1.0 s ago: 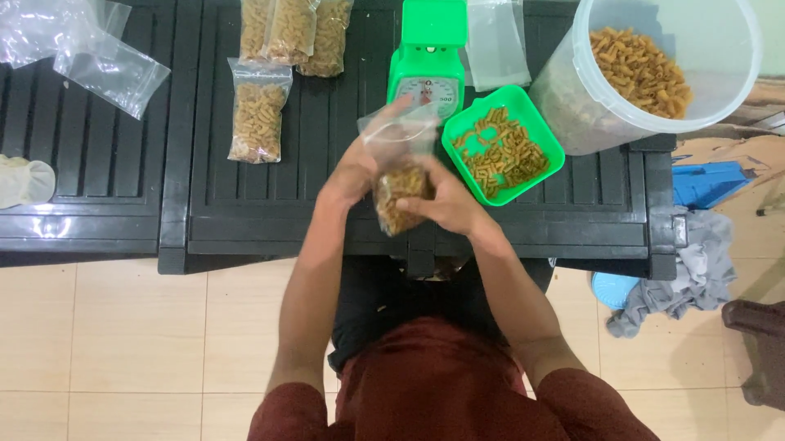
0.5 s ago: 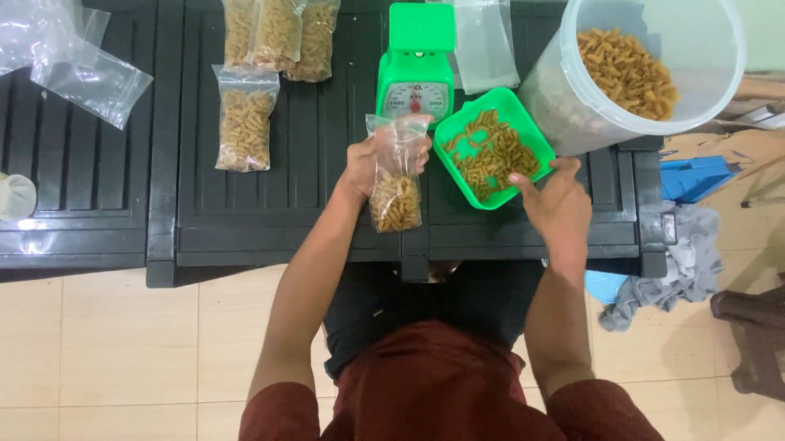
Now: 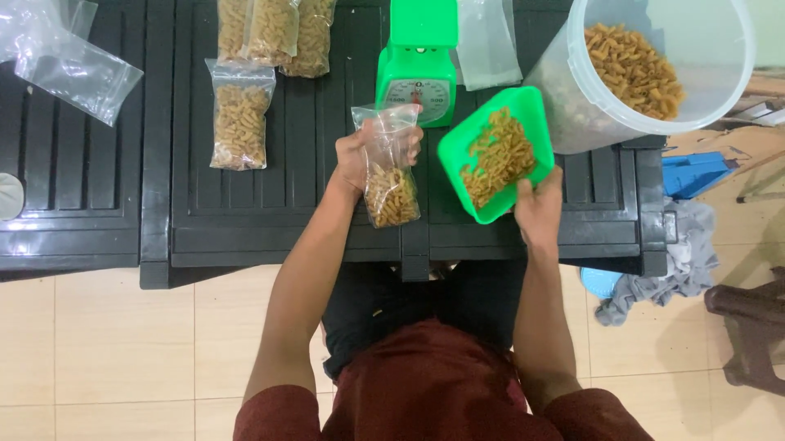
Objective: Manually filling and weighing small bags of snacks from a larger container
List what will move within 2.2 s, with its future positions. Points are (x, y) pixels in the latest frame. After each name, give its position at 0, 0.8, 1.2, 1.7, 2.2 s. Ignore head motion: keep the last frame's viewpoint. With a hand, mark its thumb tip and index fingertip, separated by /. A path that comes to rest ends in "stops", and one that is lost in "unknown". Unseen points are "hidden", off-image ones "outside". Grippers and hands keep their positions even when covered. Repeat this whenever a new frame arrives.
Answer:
green square tray with snacks: (495, 154) (474, 184) (476, 186) (493, 160) (486, 158)
left hand: (366, 113)/(417, 118) (361, 113)/(413, 119) (346, 119)/(409, 125) (356, 122)/(411, 118) (349, 123)/(416, 113)
right hand: (530, 184)/(537, 165) (510, 147)/(525, 124) (456, 251)/(458, 238) (523, 213)/(511, 225) (503, 216)/(500, 210)

